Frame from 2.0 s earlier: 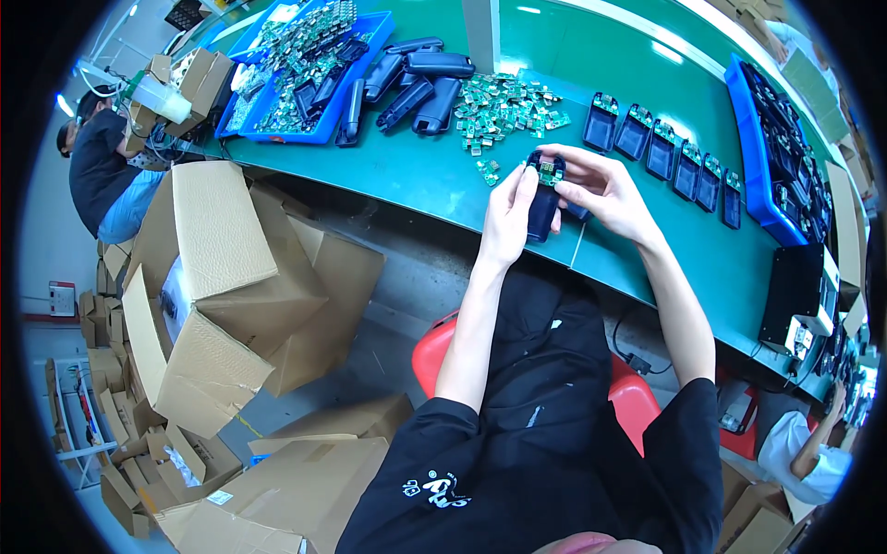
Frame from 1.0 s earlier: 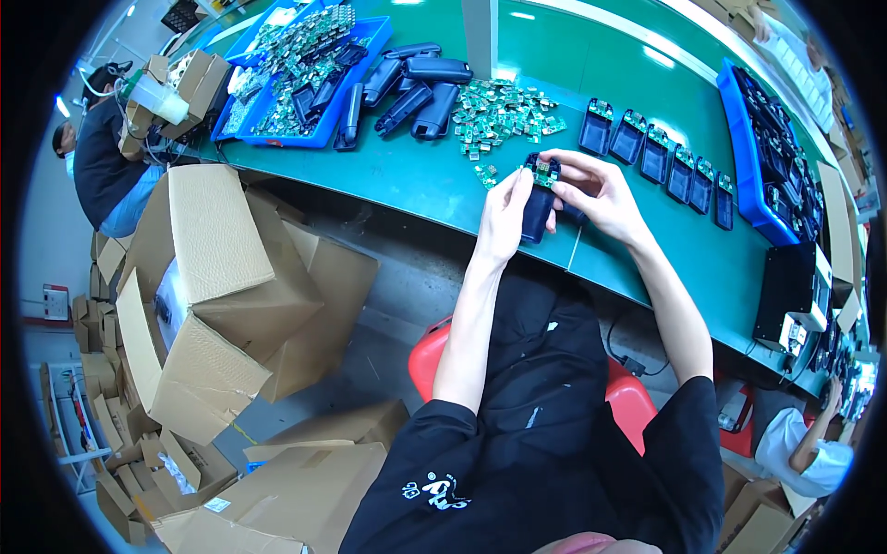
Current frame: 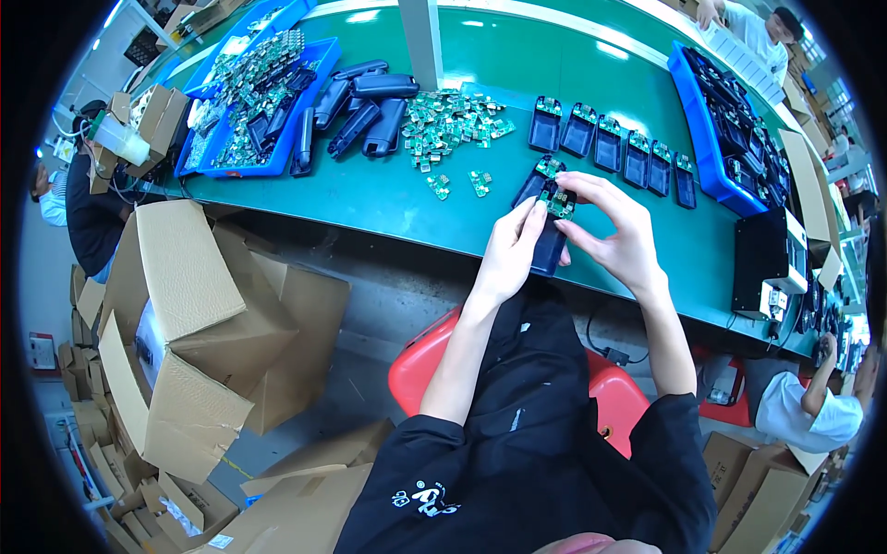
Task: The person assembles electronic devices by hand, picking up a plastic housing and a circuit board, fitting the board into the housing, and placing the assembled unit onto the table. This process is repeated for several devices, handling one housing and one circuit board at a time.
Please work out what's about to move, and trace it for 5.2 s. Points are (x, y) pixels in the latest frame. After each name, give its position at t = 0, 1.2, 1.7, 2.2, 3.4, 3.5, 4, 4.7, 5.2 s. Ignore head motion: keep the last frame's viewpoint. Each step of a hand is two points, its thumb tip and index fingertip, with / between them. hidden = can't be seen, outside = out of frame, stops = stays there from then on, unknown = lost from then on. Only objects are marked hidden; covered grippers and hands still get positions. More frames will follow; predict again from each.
dark blue plastic housing: (550, 235) (554, 246) (560, 251) (572, 255) (576, 220) (576, 221) (568, 199) stops
small green circuit board: (559, 202) (562, 213) (569, 220) (580, 224) (579, 194) (580, 195) (572, 175) stops
left hand: (542, 203)/(560, 214) (543, 214)/(569, 223) (550, 216)/(575, 225) (561, 231)/(569, 229) (573, 248)/(560, 202) (580, 257)/(569, 214) (547, 217)/(534, 184) (357, 145)/(342, 122) (351, 147)/(336, 119)
right hand: (563, 224)/(562, 183) (575, 233)/(564, 192) (575, 240)/(562, 203) (589, 242)/(583, 203) (595, 210)/(596, 194) (594, 209)/(596, 194) (584, 188)/(586, 172) (466, 197)/(468, 171) (472, 197)/(472, 175)

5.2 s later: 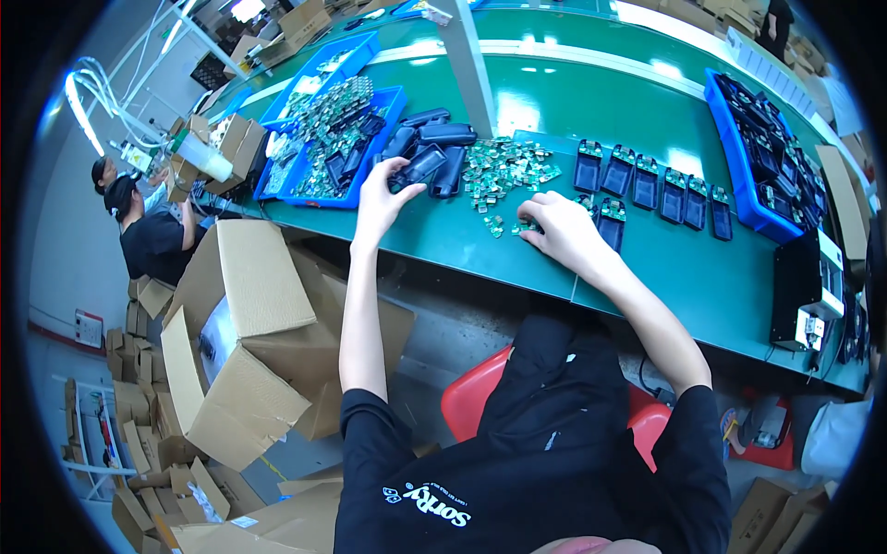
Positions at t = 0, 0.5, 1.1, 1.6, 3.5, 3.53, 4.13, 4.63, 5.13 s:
dark blue plastic housing: (419, 169) (435, 217) (536, 271) (548, 307) (578, 313) (577, 313) (597, 313) (634, 246) (630, 246)
small green circuit board: (524, 227) (552, 225) (547, 295) (552, 281) (593, 300) (591, 299) (613, 289) (645, 220) (639, 221)
left hand: (420, 187)/(407, 161) (425, 244)/(404, 204) (522, 284)/(550, 252) (539, 282)/(567, 267) (574, 296)/(599, 282) (575, 296)/(601, 283) (590, 293)/(617, 281) (578, 304)/(582, 268) (455, 186)/(434, 166)
right hand: (526, 235)/(526, 215) (552, 239)/(554, 221) (553, 304)/(555, 284) (567, 284)/(566, 269) (606, 306)/(591, 270) (606, 306)/(591, 270) (617, 304)/(610, 268) (648, 231)/(645, 204) (562, 242)/(553, 220)

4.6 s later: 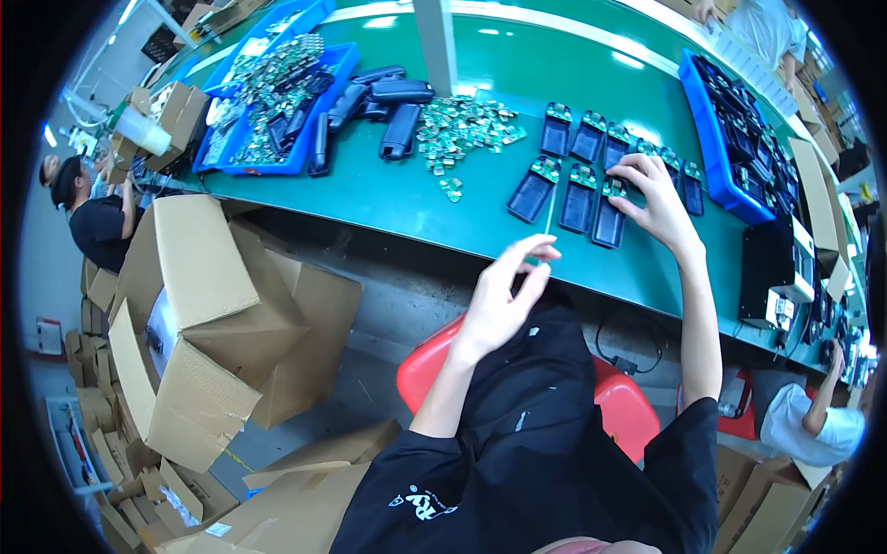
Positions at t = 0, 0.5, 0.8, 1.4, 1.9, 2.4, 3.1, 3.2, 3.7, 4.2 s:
dark blue plastic housing: (401, 130) (401, 130) (394, 131) (400, 170) (412, 187) (408, 164) (526, 264) (529, 262) (534, 267) (544, 272)
small green circuit board: (450, 188) (450, 188) (450, 188) (458, 202) (459, 219) (471, 200) (526, 232) (530, 232) (535, 238) (546, 245)
dark blue plastic housing: hidden hidden hidden hidden (420, 208) (424, 186) stops
left hand: (545, 275)/(549, 237) (407, 147)/(385, 126) (400, 147)/(376, 129) (425, 181)/(410, 150) (405, 214)/(434, 187) (415, 186)/(424, 143) (508, 240)/(538, 201) (509, 241)/(539, 202) (516, 244)/(546, 208) (526, 252)/(555, 214)
right hand: (618, 200)/(615, 172) (527, 208)/(517, 183) (448, 205)/(451, 182) (462, 210)/(453, 196) (463, 217)/(452, 206) (478, 205)/(475, 192) (546, 230)/(546, 215) (547, 232)/(548, 217) (554, 239)/(558, 226) (559, 246)/(563, 232)

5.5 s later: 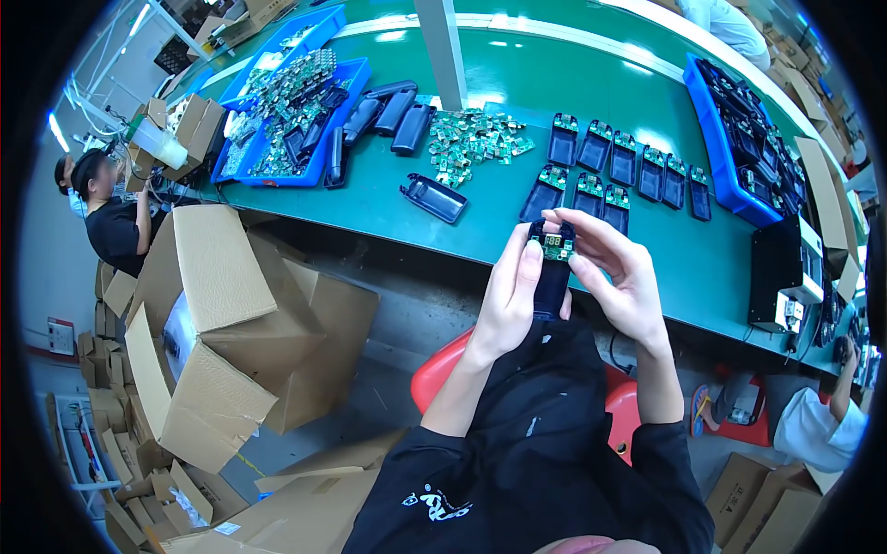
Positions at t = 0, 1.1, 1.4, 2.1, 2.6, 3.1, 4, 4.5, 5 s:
dark blue plastic housing: (550, 271) (593, 279) (629, 270) (642, 234) stops
small green circuit board: (554, 247) (589, 257) (629, 245) (646, 213) stops
dark blue plastic housing: hidden hidden hidden hidden hidden hidden (315, 148) (393, 212) (500, 287)
small green circuit board: hidden hidden hidden hidden hidden (468, 180) (454, 170) (473, 171) (497, 261)
left hand: (535, 245)/(559, 231) (578, 270)/(581, 235) (598, 285)/(591, 236) (460, 188)/(409, 172) (458, 197)/(417, 168) (377, 178)/(361, 162) (314, 162)/(308, 163) (337, 201)/(358, 196) (479, 261)/(501, 230)
right hand: (574, 260)/(563, 213) (590, 314)/(617, 256) (618, 294)/(645, 250) (646, 239)/(665, 219) (510, 219)/(502, 187) (468, 190)/(468, 172) (457, 178)/(456, 166) (471, 173)/(473, 157) (516, 264)/(516, 246)

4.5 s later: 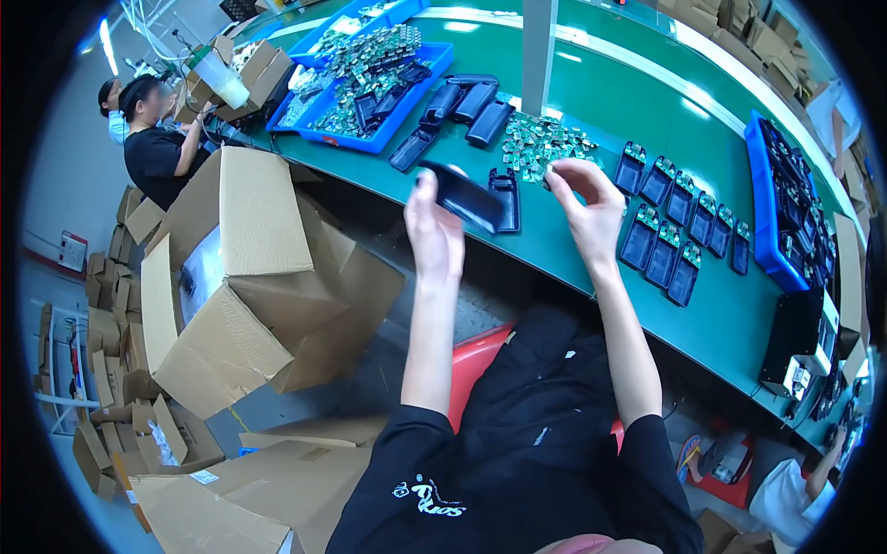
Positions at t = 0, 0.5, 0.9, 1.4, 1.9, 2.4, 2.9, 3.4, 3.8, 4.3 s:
dark blue plastic housing: (464, 198) (554, 294) (561, 304) (567, 302) (566, 305) (576, 303) (575, 307) (581, 315) (620, 314) (675, 309)
small green circuit board: (549, 177) (561, 268) (563, 280) (567, 273) (575, 285) (587, 278) (584, 285) (592, 295) (632, 295) (678, 286)
left hand: (411, 174)/(431, 174) (543, 264)/(565, 240) (556, 287)/(570, 246) (560, 284)/(572, 252) (558, 282)/(577, 256) (574, 276)/(595, 263) (568, 277)/(588, 262) (577, 288)/(599, 271) (619, 289)/(635, 277) (662, 274)/(686, 268)
right hand: (546, 179)/(551, 164) (577, 275)/(582, 258) (579, 281)/(582, 267) (576, 286)/(580, 276) (585, 293)/(580, 248) (596, 287)/(587, 247) (593, 294)/(584, 253) (601, 304)/(595, 260) (631, 315)/(637, 273) (658, 339)/(696, 310)

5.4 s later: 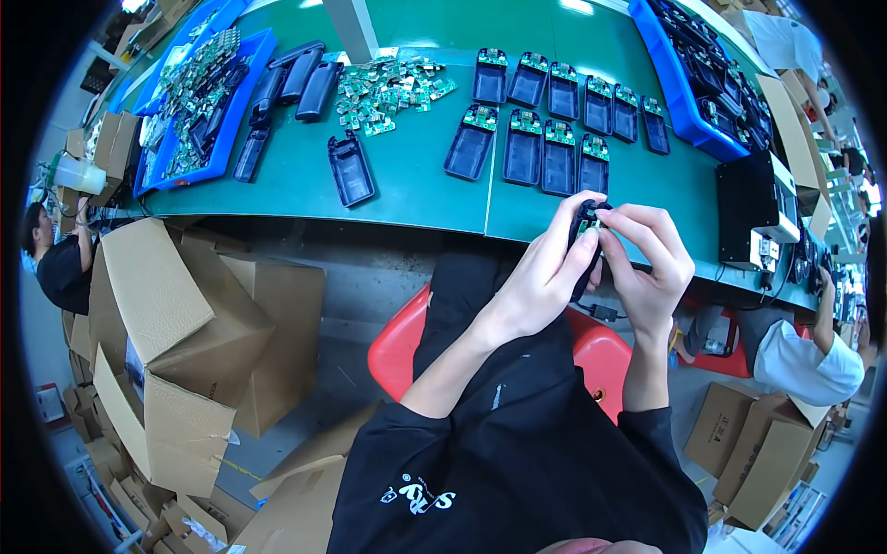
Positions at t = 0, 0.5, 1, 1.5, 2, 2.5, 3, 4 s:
dark blue plastic housing: (351, 170) (351, 170) (351, 170) (351, 170) (351, 170) (355, 165) (323, 162) (491, 246)
dark blue plastic housing: (583, 249) (589, 254) (588, 252) (626, 242) (641, 191) (631, 181) stops
small green circuit board: (589, 223) (595, 220) (599, 223) (622, 212) (641, 163) (632, 158) stops
small green circuit board: hidden hidden hidden hidden hidden hidden (384, 121) (498, 246)
left hand: (593, 235)/(602, 203) (592, 231)/(607, 212) (582, 213)/(607, 200) (605, 213)/(625, 193) (403, 188)/(404, 167) (357, 150)/(339, 124) (322, 147)/(295, 125) (492, 249)/(491, 208)
right hand: (601, 231)/(607, 212) (603, 231)/(612, 214) (603, 244)/(609, 205) (615, 279)/(643, 232) (626, 206)/(655, 180) (641, 177)/(659, 155) (384, 129)/(381, 117) (510, 263)/(500, 246)

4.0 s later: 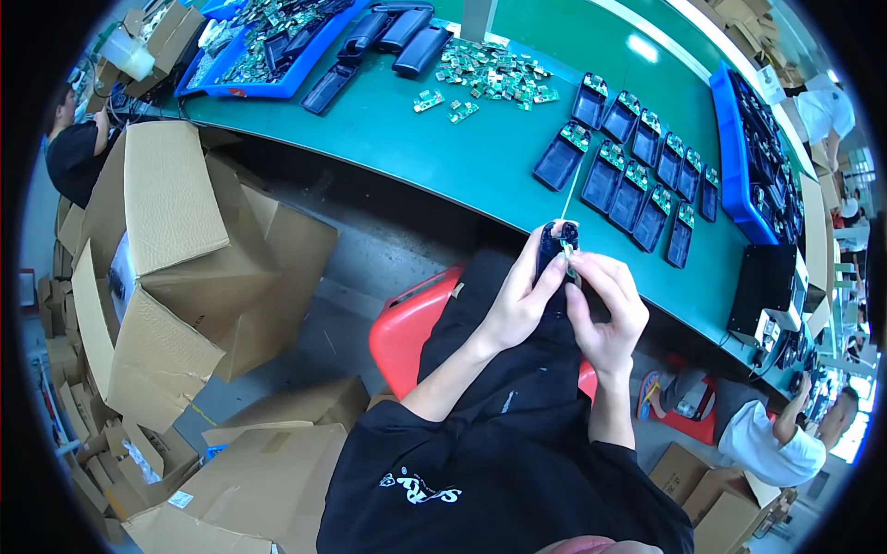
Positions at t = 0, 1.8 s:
dark blue plastic housing: (556, 256) (617, 319)
small green circuit board: (570, 259) (630, 315)
left hand: (562, 260)/(566, 222) (625, 320)/(633, 301)
right hand: (574, 277)/(575, 259) (631, 318)/(645, 310)

